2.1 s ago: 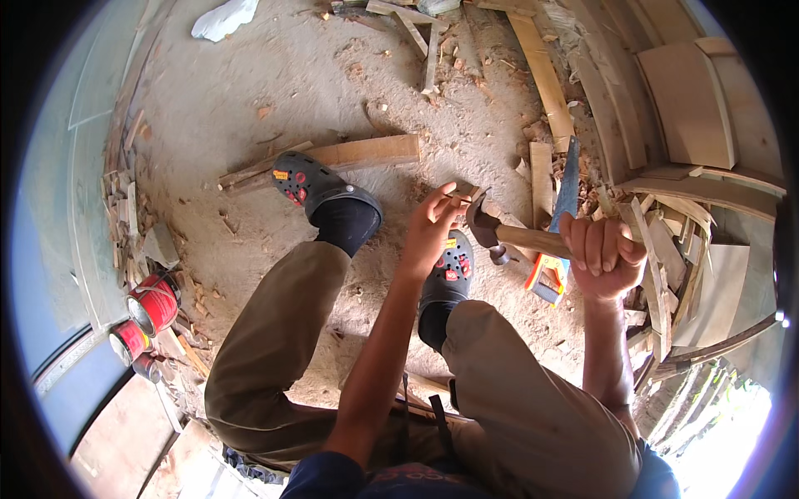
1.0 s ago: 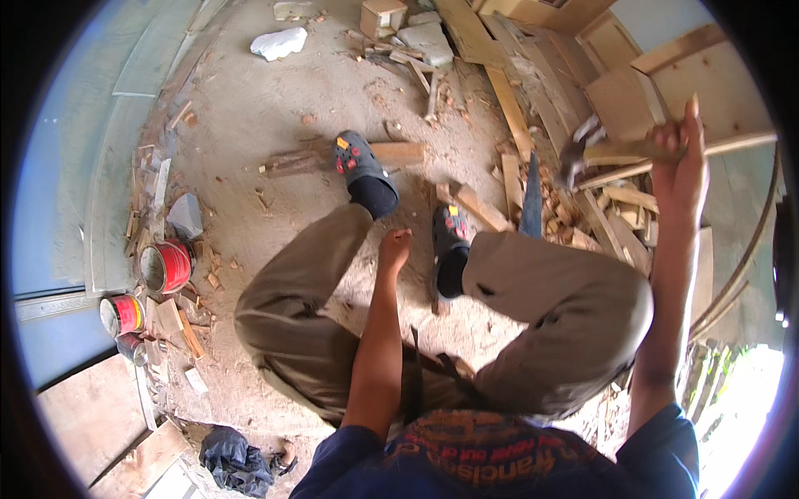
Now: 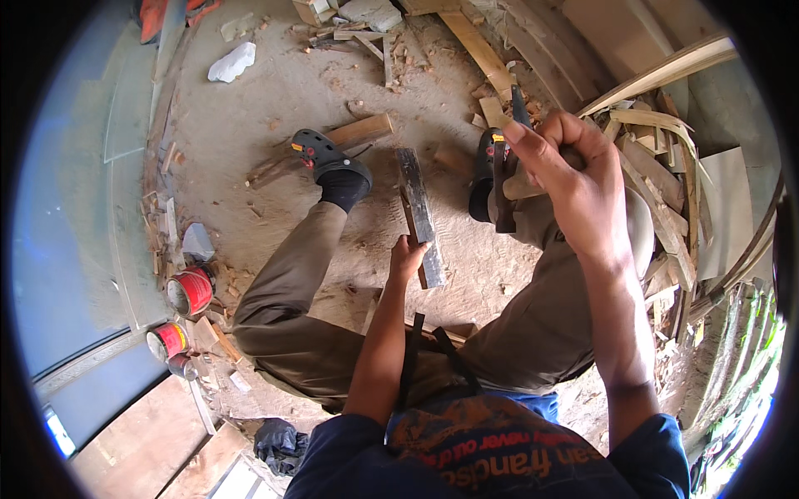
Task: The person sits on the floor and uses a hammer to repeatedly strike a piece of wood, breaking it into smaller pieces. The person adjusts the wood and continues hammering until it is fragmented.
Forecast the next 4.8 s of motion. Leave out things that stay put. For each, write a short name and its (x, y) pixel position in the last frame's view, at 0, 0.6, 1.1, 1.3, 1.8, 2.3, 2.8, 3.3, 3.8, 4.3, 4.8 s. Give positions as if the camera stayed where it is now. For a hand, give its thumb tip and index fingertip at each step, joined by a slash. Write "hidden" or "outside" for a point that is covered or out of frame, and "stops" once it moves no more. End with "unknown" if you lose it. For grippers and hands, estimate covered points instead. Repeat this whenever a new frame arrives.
claw hammer with wooden handle: (514, 187) (511, 232) (506, 177) (506, 181) (537, 206) (514, 223) (526, 214) (547, 172) (537, 210) (538, 219) (536, 211)
thick wooden plank with a dark speckled side: (419, 218) (402, 152) (421, 144) (415, 137) (379, 156) (387, 175) (394, 173) (401, 199) (393, 183) (407, 189) (400, 185)
left hand: (429, 243)/(414, 240) (418, 236)/(404, 201) (435, 254)/(430, 203) (448, 218)/(429, 180) (416, 218)/(377, 188) (403, 236)/(382, 204) (398, 236)/(380, 202) (414, 254)/(395, 222) (415, 241)/(394, 203) (411, 249)/(395, 208) (415, 249)/(398, 208)
right hand: (510, 127)/(550, 174) (463, 163)/(475, 175) (457, 180)/(466, 163) (457, 186)/(465, 166) (575, 115)/(547, 167) (645, 103)/(612, 155) (669, 110)/(630, 164) (713, 129)/(681, 173) (644, 111)/(615, 174) (662, 121)/(624, 172) (692, 126)/(651, 170)

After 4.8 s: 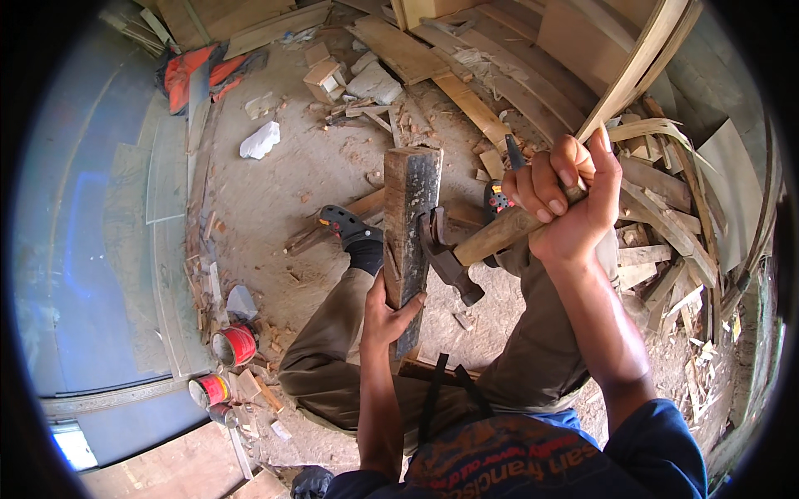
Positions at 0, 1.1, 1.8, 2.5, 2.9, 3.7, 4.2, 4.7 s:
claw hammer with wooden handle: (482, 245) (501, 182) (451, 262) (473, 307) (465, 289) (381, 244) (384, 255) (399, 252)
thick wooden plank with a dark speckled side: (407, 243) (439, 262) (364, 271) (357, 292) (365, 291) (389, 288) (383, 291) (392, 293)
left hand: (424, 295)/(406, 263) (459, 285)/(446, 263) (343, 291)/(380, 267) (345, 308)/(359, 289) (347, 303)/(368, 288) (371, 298)/(384, 281) (368, 297)/(385, 284) (399, 308)/(386, 284)
right hand: (605, 129)/(574, 184) (613, 144)/(585, 192) (437, 235)/(450, 251) (474, 320)/(469, 313) (455, 284)/(465, 295) (382, 259)/(387, 232) (388, 269)/(385, 243) (399, 266)/(402, 250)

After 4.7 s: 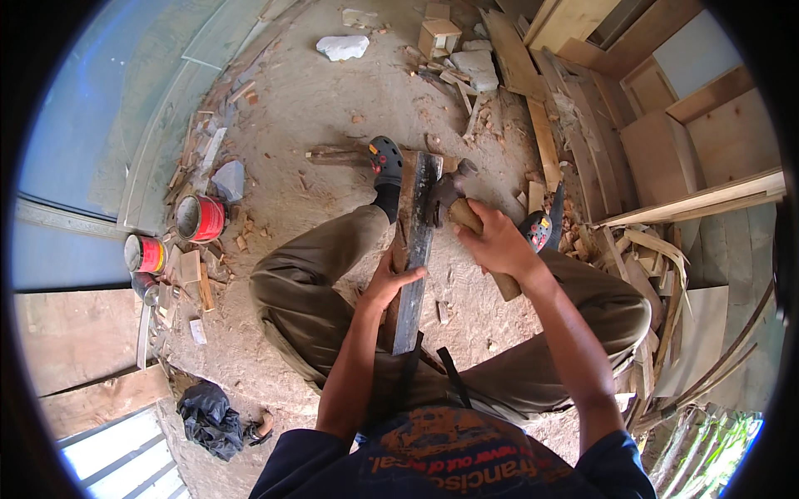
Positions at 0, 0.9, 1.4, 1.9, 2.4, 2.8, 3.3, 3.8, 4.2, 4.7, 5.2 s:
claw hammer with wooden handle: (463, 215) (503, 262) (489, 268) (519, 271) (520, 264) (536, 266) (530, 253) (509, 287) (494, 305) (502, 314) (490, 333)
thick wooden plank with a dark speckled side: (413, 249) (381, 240) (388, 238) (402, 237) (403, 233) (407, 236) (406, 242) (403, 229) (419, 230) (406, 223) (386, 225)
left hand: (417, 266)/(407, 238) (369, 267)/(404, 240) (377, 258)/(408, 238) (348, 234)/(409, 233) (365, 225)/(418, 231) (376, 231)/(423, 237) (376, 235)/(420, 240) (370, 215)/(420, 224) (390, 220)/(421, 224) (374, 209)/(419, 213) (343, 196)/(390, 193)
right hand: (459, 227)/(463, 215) (488, 262)/(491, 273) (475, 265)/(472, 276) (452, 276)/(463, 273) (466, 259)/(475, 269) (489, 259)/(492, 268) (495, 254)/(502, 270) (477, 286)/(484, 285) (466, 316)/(465, 304) (476, 311)/(482, 321) (468, 328)/(471, 334)

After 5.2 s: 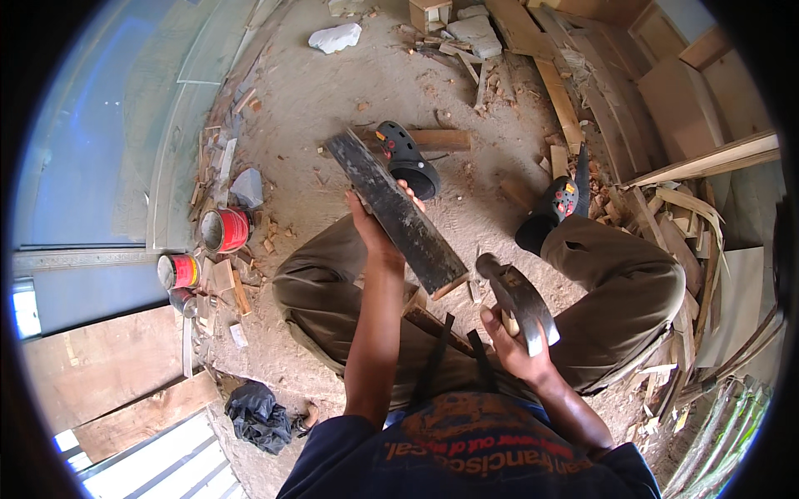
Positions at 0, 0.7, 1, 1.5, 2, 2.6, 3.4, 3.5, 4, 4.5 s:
claw hammer with wooden handle: (511, 318) (521, 270) (531, 260) (541, 244) (592, 173) (516, 188) (498, 111) (488, 119) (459, 135) (456, 141)
thick wooden plank with a dark speckled side: (397, 215) (478, 226) (488, 223) (498, 250) (503, 215) (384, 198) (412, 77) (416, 81) (406, 77) (395, 84)
left hand: (350, 192)/(397, 181) (440, 223)/(469, 206) (443, 237)/(481, 236) (482, 276)/(488, 245) (436, 268)/(461, 245) (306, 239)/(278, 193) (411, 51)/(394, 47) (416, 58)/(401, 54) (403, 61)/(390, 56) (382, 64)/(368, 57)
right hand: (486, 315)/(491, 320) (496, 259)/(500, 246) (504, 249)/(502, 252) (510, 238)/(511, 249) (560, 156)/(553, 168) (495, 157)/(497, 164) (494, 120)/(503, 119) (485, 126)/(491, 123) (458, 144)/(460, 131) (458, 149)/(461, 135)

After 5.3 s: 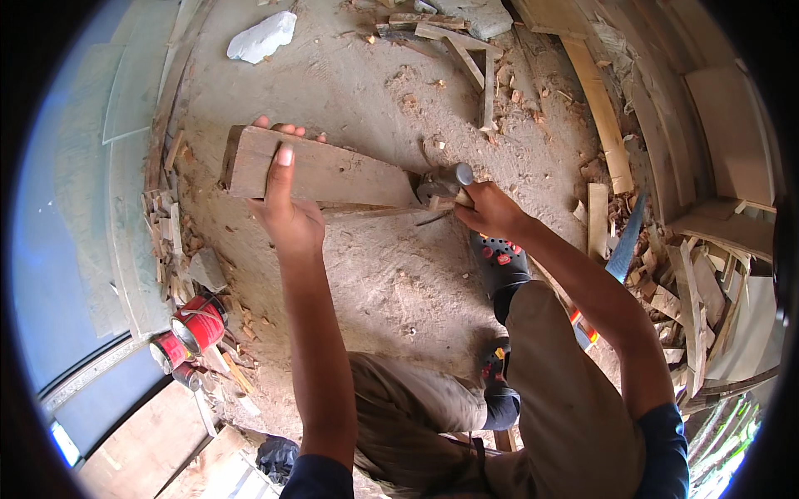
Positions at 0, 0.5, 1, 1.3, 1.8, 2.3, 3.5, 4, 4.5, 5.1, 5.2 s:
claw hammer with wooden handle: (457, 193) (461, 196) (454, 193) (452, 192) (449, 191) (452, 192) (485, 190) (502, 216) (464, 218) (489, 202) (483, 213)
thick wooden plank with a dark speckled side: (327, 171) (328, 174) (320, 173) (320, 169) (320, 161) (323, 160) (332, 148) (371, 243) (398, 244) (386, 224) (389, 227)
left hand: (288, 150)/(265, 121) (282, 149)/(263, 121) (257, 149)/(249, 130) (254, 141)/(250, 124) (251, 131)/(252, 115) (254, 128)/(254, 110) (310, 119)/(294, 97) (424, 225)/(340, 183) (451, 230)/(368, 190) (422, 234)/(359, 192) (436, 226)/(363, 188)
right hand: (459, 212)/(464, 198) (461, 210)/(470, 198) (452, 211)/(460, 193) (450, 208)/(458, 190) (447, 205)/(455, 190) (448, 206)/(458, 199) (475, 206)/(481, 180) (495, 233)/(508, 195) (473, 235)/(479, 197) (478, 227)/(488, 195) (477, 225)/(488, 198)

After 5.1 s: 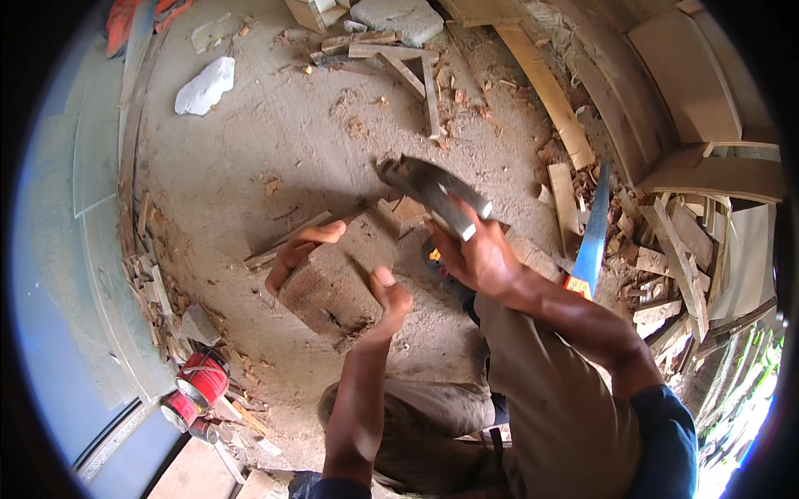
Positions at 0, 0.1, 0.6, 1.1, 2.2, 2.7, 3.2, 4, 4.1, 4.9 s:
claw hammer with wooden handle: (447, 215) (444, 226) (431, 222) (436, 243) (442, 231) (448, 223) (527, 221) (509, 212) (507, 212) (516, 208)
thick wooden plank with a dark speckled side: (345, 268) (347, 270) (391, 284) (344, 279) (371, 298) (369, 287) (373, 218) (386, 231) (383, 237) (387, 227)
left hand: (381, 269)/(313, 243) (391, 261)/(316, 239) (429, 275)/(349, 247) (370, 285)/(298, 261) (422, 298)/(342, 270) (415, 283)/(335, 257) (284, 259)/(277, 231) (440, 239)/(415, 202) (438, 241)/(418, 204) (434, 224)/(417, 186)
right hand: (442, 241)/(445, 209) (440, 240)/(446, 211) (430, 246)/(438, 214) (439, 250)/(440, 220) (436, 250)/(443, 225) (451, 236)/(456, 224) (513, 226)/(517, 231) (497, 222)/(498, 229) (498, 221)/(499, 228) (502, 214)/(502, 226)

